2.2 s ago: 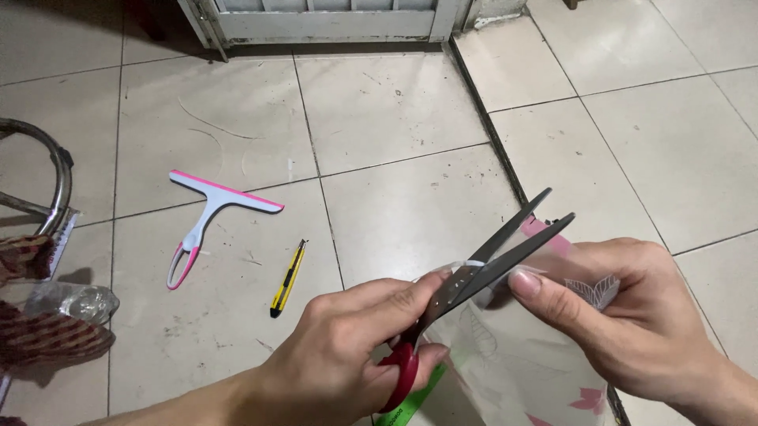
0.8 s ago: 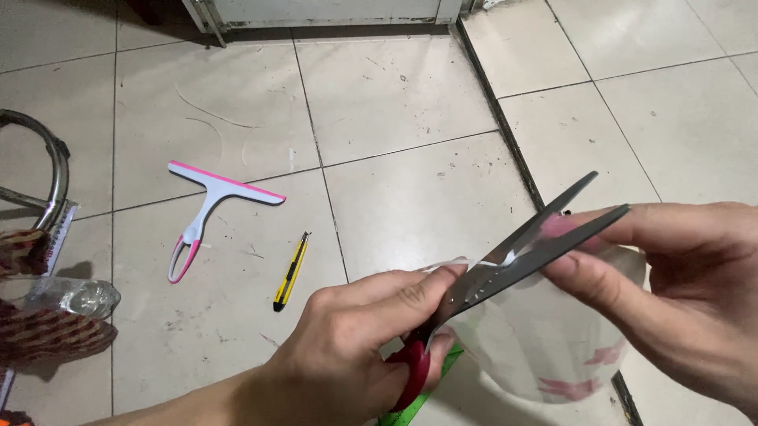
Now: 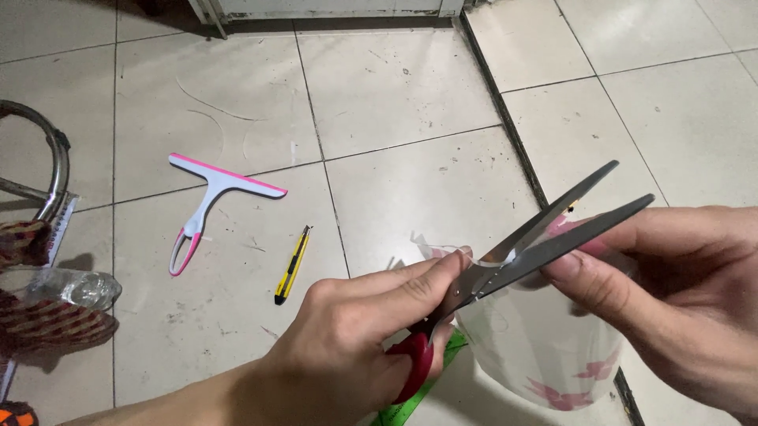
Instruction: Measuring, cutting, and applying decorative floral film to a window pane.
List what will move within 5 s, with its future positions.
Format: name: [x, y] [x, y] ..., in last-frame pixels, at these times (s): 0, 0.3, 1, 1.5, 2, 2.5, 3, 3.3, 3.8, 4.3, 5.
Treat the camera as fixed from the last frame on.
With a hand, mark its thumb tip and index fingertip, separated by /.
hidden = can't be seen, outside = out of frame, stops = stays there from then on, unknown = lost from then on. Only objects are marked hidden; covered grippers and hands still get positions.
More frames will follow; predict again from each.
red-handled scissors: [471, 288] [470, 284] [467, 283] [466, 281] [462, 279] [462, 278] [458, 278] [458, 276] [456, 271] [395, 240] [297, 199]
translucent floral window film sheet: [539, 331] [535, 326] [530, 332] [523, 336] [522, 331] [520, 338] [514, 338] [512, 338] [511, 331] [532, 304] [589, 214]
left hand: [447, 330]/[465, 264] [443, 332]/[464, 261] [431, 333]/[466, 260] [423, 338]/[466, 264] [415, 337]/[463, 257] [420, 340]/[464, 268] [410, 338]/[462, 278] [399, 334]/[459, 265] [399, 332]/[464, 248] [424, 307]/[435, 220] [341, 248]/[333, 182]
right hand: [559, 269]/[547, 254] [556, 271]/[543, 248] [535, 277]/[531, 260] [533, 278]/[529, 265] [537, 281]/[531, 261] [528, 277]/[521, 262] [520, 282]/[516, 264] [518, 278]/[514, 260] [506, 273]/[502, 256] [577, 214]/[564, 208] outside

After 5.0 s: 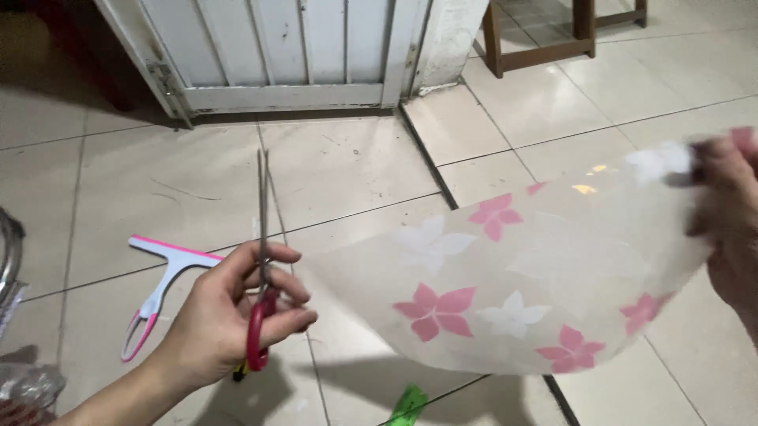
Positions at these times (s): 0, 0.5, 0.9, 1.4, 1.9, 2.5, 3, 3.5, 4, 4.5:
red-handled scissors: [263, 278] [351, 299] [357, 270] [317, 265] [316, 268] [342, 265] [323, 198] [318, 195] [332, 188] [300, 172]
translucent floral window film sheet: [515, 270] [523, 312] [421, 293] [447, 256] [483, 198] [470, 230] [419, 251] [433, 203] [439, 219] [454, 214]
left hand: [303, 319]/[296, 260] [362, 276]/[376, 286] [397, 304]/[376, 262] [361, 301]/[342, 254] [352, 302]/[339, 259] [328, 223]/[366, 251] [353, 238]/[344, 187] [360, 238]/[340, 166] [377, 235]/[353, 162] [359, 202]/[325, 148]
right hand: [713, 145]/[692, 150] [578, 275]/[552, 274] outside/[368, 410] [494, 258]/[483, 255] [533, 200]/[522, 201] [521, 257]/[519, 256] [481, 339]/[513, 210] [504, 207]/[549, 92] [519, 219]/[503, 202] [509, 237]/[503, 188]

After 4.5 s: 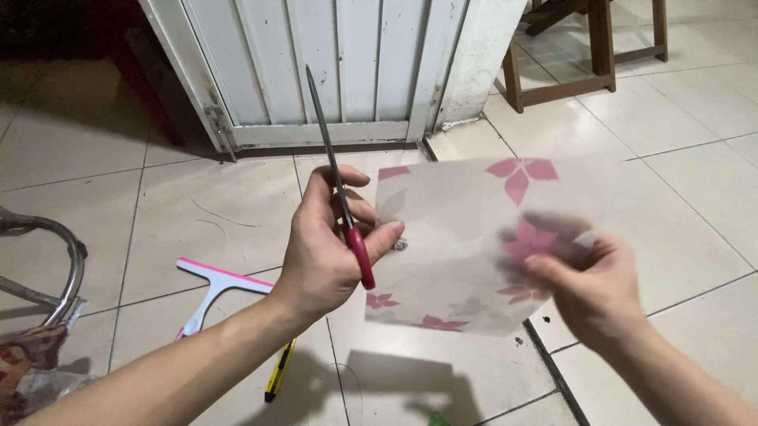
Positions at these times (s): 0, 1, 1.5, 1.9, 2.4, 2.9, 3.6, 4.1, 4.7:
red-handled scissors: [343, 204] [361, 282] [353, 282] [347, 282] [334, 260] [351, 270] [432, 248] [332, 204] [328, 200]
translucent floral window film sheet: [480, 243] [554, 188] [560, 193] [570, 188] [549, 215] [530, 249] [426, 345] [469, 265] [486, 266]
left hand: [393, 230]/[365, 184] [396, 324]/[384, 260] [398, 337]/[384, 257] [395, 323]/[376, 262] [370, 274]/[356, 241] [394, 282]/[377, 245] [419, 314]/[472, 231] [369, 260]/[366, 172] [387, 253]/[365, 167]
right hand: [533, 266]/[526, 219] [624, 176]/[622, 168] [652, 217]/[661, 163] [693, 182]/[680, 158] [659, 171]/[635, 152] [639, 191]/[611, 180] [540, 330]/[564, 201] [555, 260]/[554, 250] [573, 254]/[562, 247]

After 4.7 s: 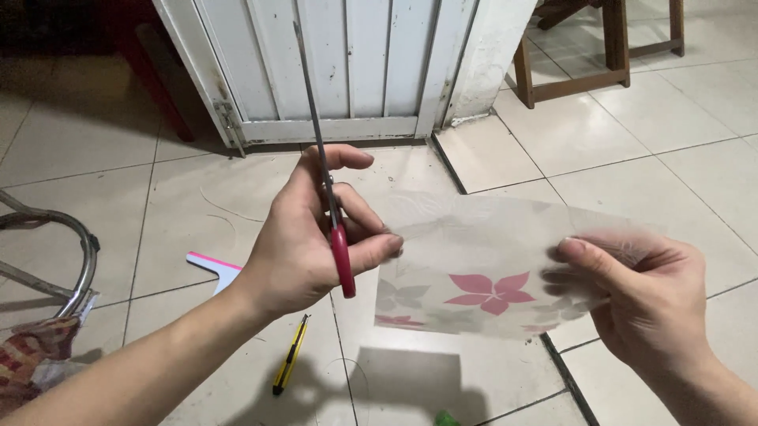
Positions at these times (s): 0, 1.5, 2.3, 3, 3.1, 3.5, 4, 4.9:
red-handled scissors: [330, 195] [374, 333] [341, 266] [274, 144] [272, 149] [290, 209] [263, 328] [257, 332]
translucent floral window film sheet: [491, 263] [555, 292] [545, 295] [415, 265] [417, 275] [443, 335] [445, 334] [492, 299]
left hand: [390, 249]/[367, 161] [355, 392]/[375, 345] [364, 314]/[364, 258] [327, 161]/[303, 129] [324, 160]/[300, 132] [308, 233]/[292, 206] [238, 361]/[250, 343] [323, 372]/[318, 372]
right hand: [581, 251]/[569, 244] [598, 237]/[611, 225] [601, 242]/[613, 236] [491, 358]/[475, 332] [495, 348]/[474, 315] [491, 313]/[474, 294] [490, 313]/[499, 299] [547, 292]/[552, 284]

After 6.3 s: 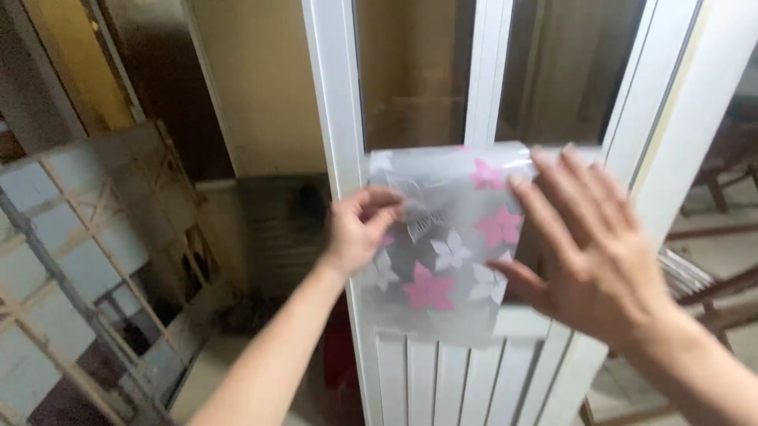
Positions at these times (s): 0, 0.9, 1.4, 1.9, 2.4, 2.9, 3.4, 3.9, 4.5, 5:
translucent floral window film sheet: [448, 243] [359, 124] [361, 122] [372, 129] [377, 133] [375, 125] [375, 136] [377, 135] [379, 131] [383, 128]
left hand: [396, 213]/[399, 199] [323, 102]/[271, 56] [316, 96]/[296, 41] [317, 91]/[269, 39] [327, 97]/[262, 41] [325, 95]/[262, 39] [324, 100]/[266, 47] [325, 100]/[265, 44] [323, 102]/[269, 45] [331, 104]/[273, 41]
right hand: [490, 262]/[518, 177] [381, 191]/[359, 114] [353, 137]/[331, 57] [357, 154]/[359, 68] [364, 154]/[359, 83] [340, 222]/[329, 167] [360, 114]/[376, 49] [332, 139]/[338, 79] [335, 134]/[349, 60] [343, 154]/[348, 82]

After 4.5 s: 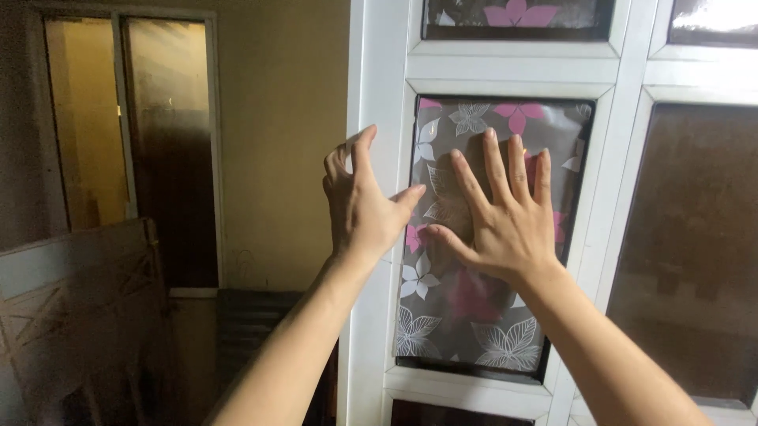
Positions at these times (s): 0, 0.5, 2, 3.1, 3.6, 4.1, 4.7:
translucent floral window film sheet: [488, 231] [490, 228] [469, 243] hidden [460, 320] [504, 285] [506, 300]
left hand: [417, 191]/[377, 129] [422, 194]/[381, 126] [415, 206]/[385, 154] unknown
right hand: [431, 229]/[457, 152] [436, 252]/[450, 173] [478, 256]/[522, 171] unknown

